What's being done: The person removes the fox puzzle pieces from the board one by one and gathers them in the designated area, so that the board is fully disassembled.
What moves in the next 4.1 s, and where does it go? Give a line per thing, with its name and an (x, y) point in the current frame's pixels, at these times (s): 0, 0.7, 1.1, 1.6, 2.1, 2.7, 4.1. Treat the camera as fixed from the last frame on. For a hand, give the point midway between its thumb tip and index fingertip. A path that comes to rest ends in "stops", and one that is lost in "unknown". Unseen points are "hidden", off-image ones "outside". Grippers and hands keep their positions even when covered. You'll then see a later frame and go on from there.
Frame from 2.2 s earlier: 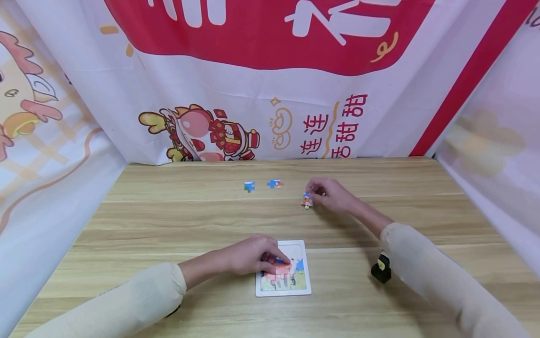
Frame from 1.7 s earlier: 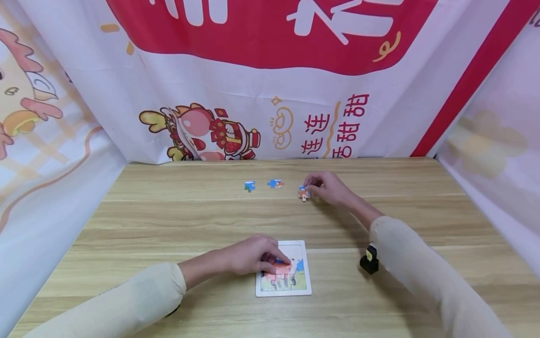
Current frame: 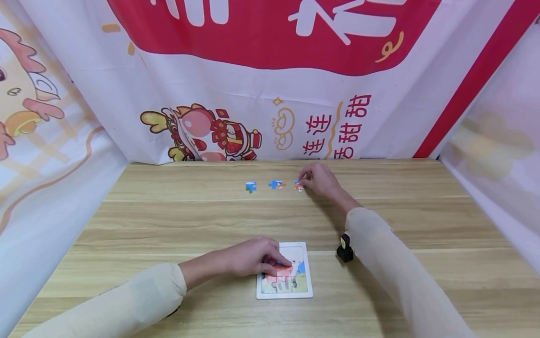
left hand: (281, 269) (278, 268) (270, 267) (266, 267) stops
right hand: (296, 181) (297, 198) (294, 222) (288, 256) (280, 285) (278, 294) (279, 296)

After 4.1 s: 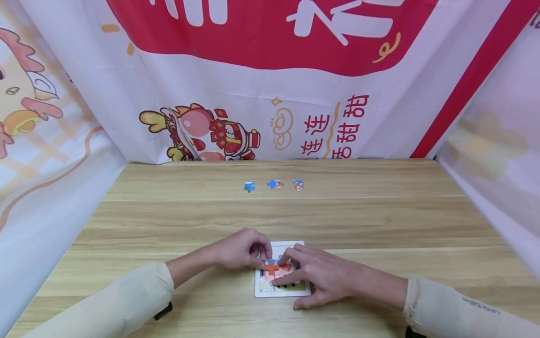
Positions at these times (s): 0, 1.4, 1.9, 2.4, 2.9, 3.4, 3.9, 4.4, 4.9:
orange and dark green puzzle piece: (269, 266) (267, 255) (263, 242) (259, 226) (254, 215) (251, 204) stops
left hand: (263, 264) (261, 250) (258, 238) (253, 222) (249, 209) (247, 199) (248, 198) stops

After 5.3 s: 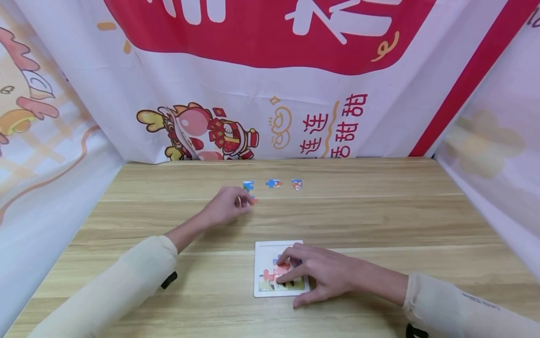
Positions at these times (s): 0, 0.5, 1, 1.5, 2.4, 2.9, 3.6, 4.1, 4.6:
mostly orange fox-body puzzle piece: (280, 268) (280, 268) (280, 268) (280, 268) (281, 264) (278, 259) (277, 259) (277, 258) (277, 249)
left hand: (249, 207) (264, 231) (274, 253) (276, 262) (274, 260) (272, 255) stops
right hand: (279, 293) (284, 291) (293, 296) (296, 301) (294, 298) (291, 292) stops

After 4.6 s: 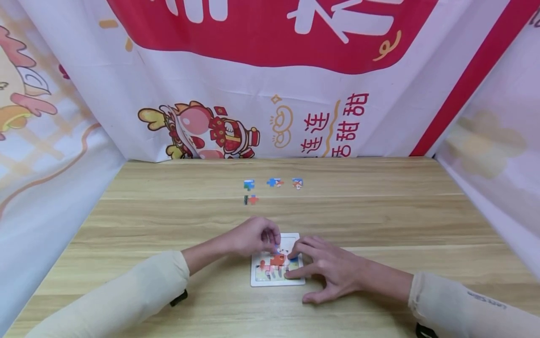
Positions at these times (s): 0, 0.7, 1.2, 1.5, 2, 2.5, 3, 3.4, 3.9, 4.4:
mostly orange fox-body puzzle piece: (278, 248) (277, 235) (275, 214) (275, 205) (276, 200) stops

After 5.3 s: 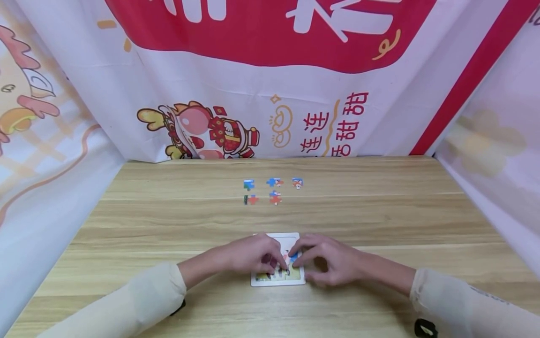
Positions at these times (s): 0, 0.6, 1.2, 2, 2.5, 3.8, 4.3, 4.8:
orange, white and blue puzzle piece: (291, 258) (291, 257) (290, 256) (289, 255) (289, 256) (292, 243) (295, 229) (299, 212)
right hand: (294, 270) (283, 255) (282, 254) (283, 253) (283, 251) (288, 238) (292, 224) (296, 207)

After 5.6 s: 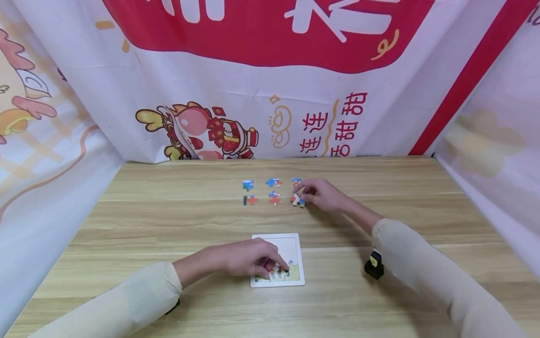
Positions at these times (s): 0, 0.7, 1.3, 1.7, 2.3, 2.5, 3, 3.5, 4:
left hand: (275, 273) (275, 272) (275, 272) (275, 273) (273, 270) (268, 262) (264, 270) stops
right hand: (294, 195) (292, 192) (291, 193) (291, 193) (294, 204) (294, 209) (294, 226) (291, 249) (282, 275)

